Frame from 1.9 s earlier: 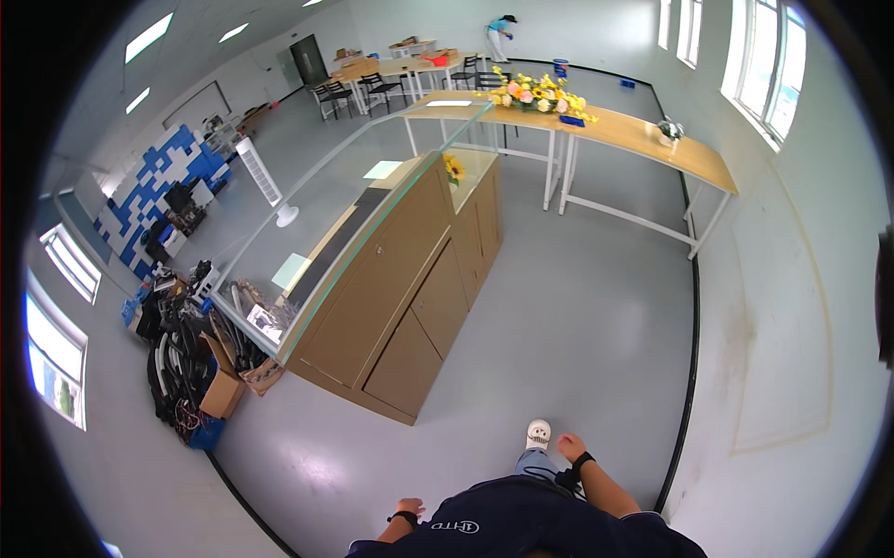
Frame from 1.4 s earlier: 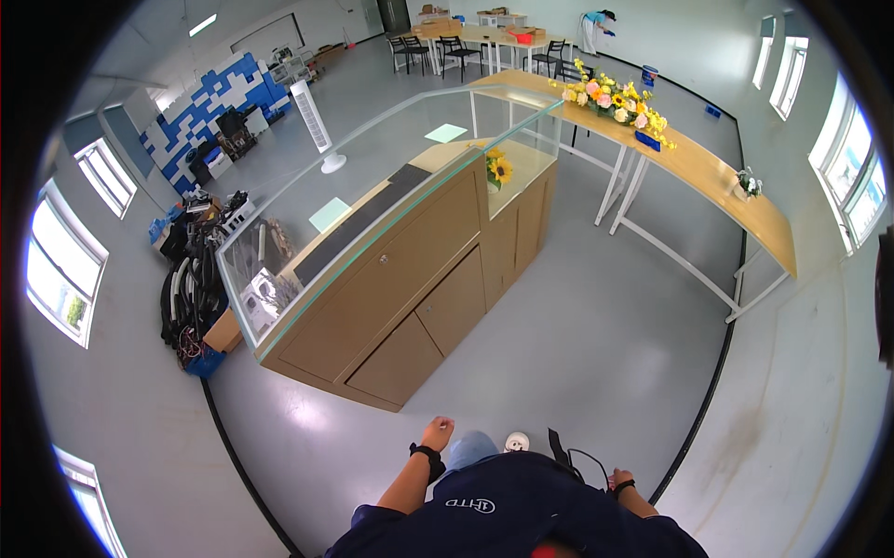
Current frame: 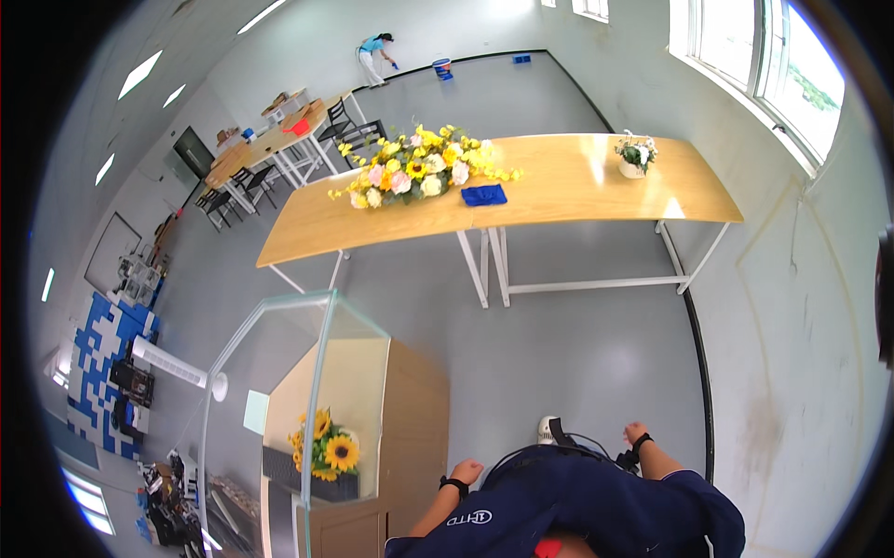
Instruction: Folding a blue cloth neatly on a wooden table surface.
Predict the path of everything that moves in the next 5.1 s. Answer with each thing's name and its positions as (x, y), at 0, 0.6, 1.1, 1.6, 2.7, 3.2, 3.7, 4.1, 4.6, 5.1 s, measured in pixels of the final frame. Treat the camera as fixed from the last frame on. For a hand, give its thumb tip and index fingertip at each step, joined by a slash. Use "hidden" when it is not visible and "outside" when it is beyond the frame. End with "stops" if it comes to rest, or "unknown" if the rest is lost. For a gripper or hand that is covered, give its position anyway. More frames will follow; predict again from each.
blue cloth: (483, 195) (483, 195) (483, 195) (494, 194) (414, 225) (394, 228) (360, 231) (304, 246) (284, 255) (298, 249)
left hand: (486, 459)/(481, 461) (476, 384)/(474, 388) (461, 341)/(458, 348) (449, 328)/(451, 330) (389, 314)/(390, 319) (365, 318)/(368, 322) (316, 322)/(319, 328) (292, 329)/(294, 333) (267, 362)/(270, 367) (242, 326)/(245, 329)
right hand: (628, 428)/(628, 430) (595, 369)/(598, 371) (541, 286)/(542, 278) (502, 228)/(497, 210) (420, 243)/(418, 237) (401, 242)/(401, 236) (370, 242)/(371, 236) (312, 258)/(314, 253) (292, 263)/(294, 259) (310, 246)/(313, 247)

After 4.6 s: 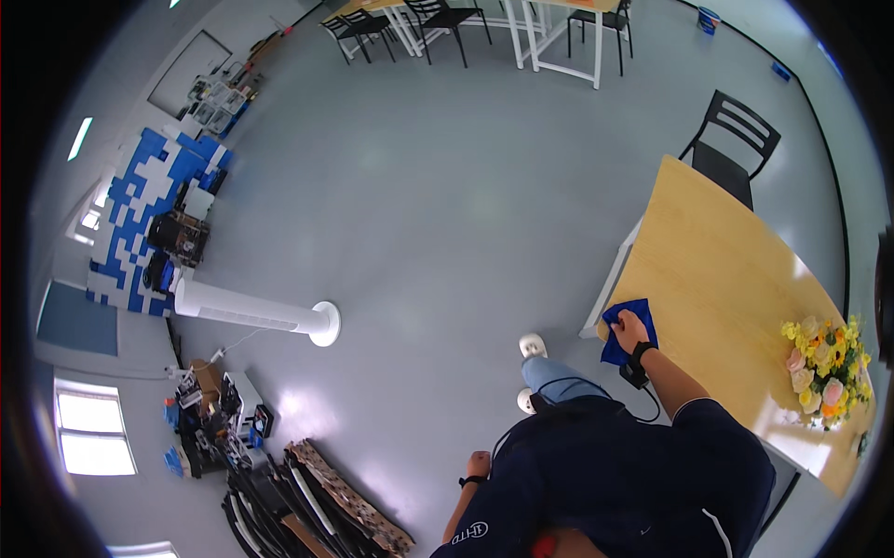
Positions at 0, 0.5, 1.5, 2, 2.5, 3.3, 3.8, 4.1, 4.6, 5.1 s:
blue cloth: (629, 329) (639, 305) (647, 289) (640, 295) (676, 239) (692, 197) stops
left hand: (486, 448)/(485, 449) (430, 356)/(432, 358) (481, 187)/(481, 191) (547, 160)/(546, 163) (560, 119)/(560, 123) (620, 99)/(616, 100) (683, 155)/(681, 159) (673, 152)/(671, 155) (699, 167)/(696, 170) (736, 195)/(748, 208)
right hand: (612, 320)/(619, 316) (639, 288)/(644, 293) (655, 292)/(656, 299) (649, 306)/(648, 314) (682, 253)/(682, 261) (652, 204)/(661, 221) (618, 257)/(605, 260) (628, 246)/(627, 244) (632, 246)/(622, 247) (639, 230)/(625, 235)

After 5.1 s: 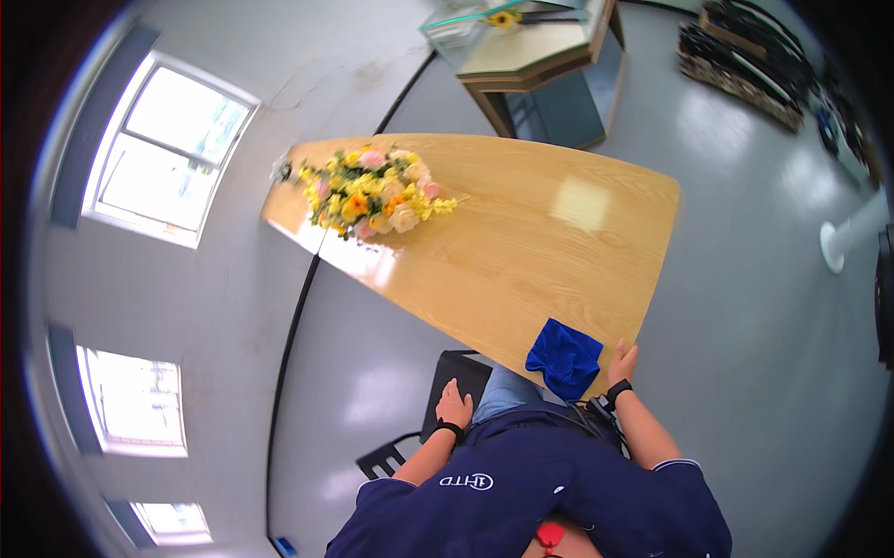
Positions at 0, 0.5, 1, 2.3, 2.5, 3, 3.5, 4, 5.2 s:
left hand: (466, 392)/(452, 376) (415, 304)/(408, 282) (414, 301)/(417, 279) (408, 289)/(411, 267) (415, 283)/(418, 264) (414, 273)/(413, 264) (412, 268)/(411, 258) (410, 266)/(411, 262) (457, 411)/(464, 411)
right hand: (621, 336)/(630, 338) (641, 378)/(647, 379) (637, 414)/(647, 415) (643, 409)/(656, 408) (652, 394)/(665, 391) (658, 381)/(671, 381) (651, 375)/(664, 378) (640, 373)/(666, 380) (571, 378)/(595, 353)

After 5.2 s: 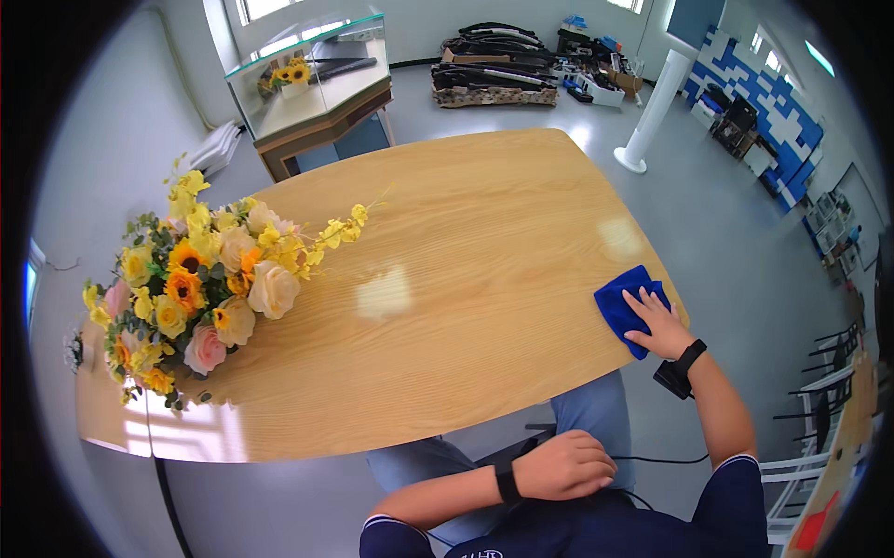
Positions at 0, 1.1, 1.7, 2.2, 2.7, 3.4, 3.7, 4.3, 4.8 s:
blue cloth: (631, 308) (486, 233) (566, 200) (329, 384) (546, 209) (534, 257) (392, 336) (536, 279) (648, 290)
left hand: (606, 479)/(613, 467) (573, 420)/(573, 407) (587, 420)/(584, 412) (578, 415)/(578, 404) (572, 413)/(573, 397) (570, 424)/(572, 394) (561, 426)/(567, 397) (552, 428)/(556, 401) (564, 421)/(562, 410)
right hand: (629, 335)/(628, 291) (484, 246)/(480, 216) (545, 202)/(555, 181) (361, 426)/(323, 413) (532, 221)/(534, 191) (521, 286)/(512, 246) (397, 392)/(368, 357) (543, 323)/(530, 280) (647, 322)/(639, 289)

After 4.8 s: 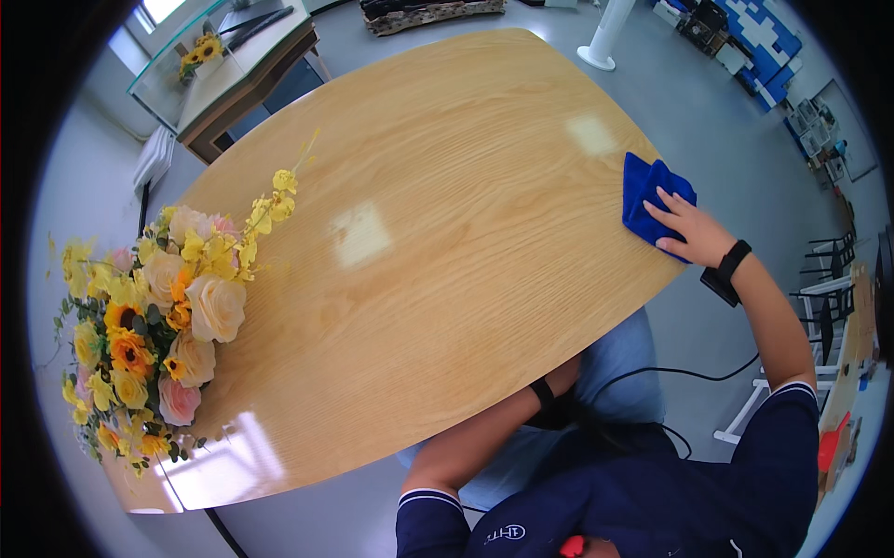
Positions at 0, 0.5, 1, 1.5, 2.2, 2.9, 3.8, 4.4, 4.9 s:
blue cloth: (657, 204) (590, 246) (400, 359) (404, 358) (404, 358) (395, 354) (484, 314) (336, 376) (254, 421)
left hand: (578, 357)/(573, 344) (592, 356)/(589, 348) (571, 357)/(569, 349) (577, 363)/(574, 355) (569, 363)/(565, 355) (424, 394)/(388, 367) (537, 354)/(511, 308) (374, 404)/(333, 374) (283, 418)/(246, 414)
right hand: (661, 241)/(647, 203) (611, 298)/(576, 266) (423, 422)/(379, 400) (526, 127)/(503, 135) (478, 169)/(460, 177) (458, 217)/(446, 215) (463, 198)/(451, 198) (471, 191)/(460, 197) (473, 183)/(462, 192)

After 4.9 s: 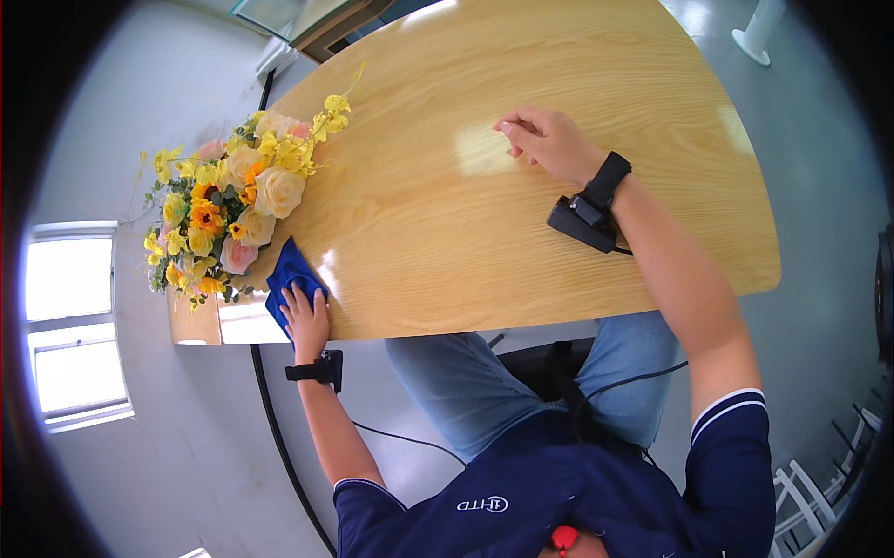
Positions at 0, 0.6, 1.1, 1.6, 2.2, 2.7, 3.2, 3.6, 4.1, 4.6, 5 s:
blue cloth: (296, 286) (430, 255) (369, 265) (273, 293) (324, 239) (493, 268) (433, 278) (349, 294) stops
left hand: (319, 290)/(293, 280) (486, 298)/(461, 249) (395, 287)/(357, 257) (288, 303)/(280, 291) (344, 262)/(328, 230) (492, 336)/(507, 284) (437, 329)/(429, 281) (361, 327)/(343, 293) (361, 344)/(352, 327) (349, 313)/(334, 296) (357, 295)/(347, 282)

